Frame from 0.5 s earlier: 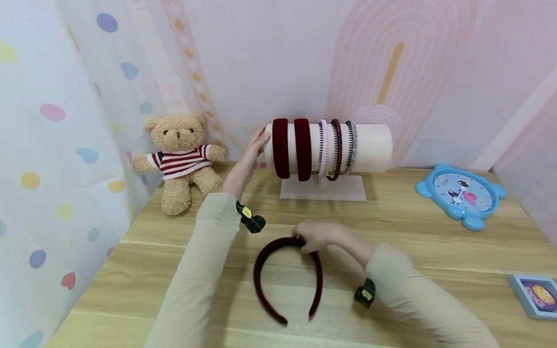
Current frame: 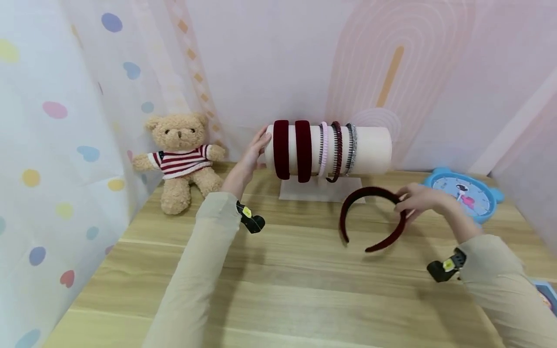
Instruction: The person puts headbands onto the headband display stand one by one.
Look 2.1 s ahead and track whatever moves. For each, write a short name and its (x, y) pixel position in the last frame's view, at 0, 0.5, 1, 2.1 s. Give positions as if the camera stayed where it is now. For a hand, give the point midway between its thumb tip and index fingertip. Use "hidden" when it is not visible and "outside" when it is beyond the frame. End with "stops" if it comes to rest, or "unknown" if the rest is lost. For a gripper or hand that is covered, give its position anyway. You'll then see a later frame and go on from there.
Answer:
dark red velvet headband: (373, 215) (403, 166) (394, 155) hidden
right hand: (376, 202) (402, 164) (381, 154) unknown

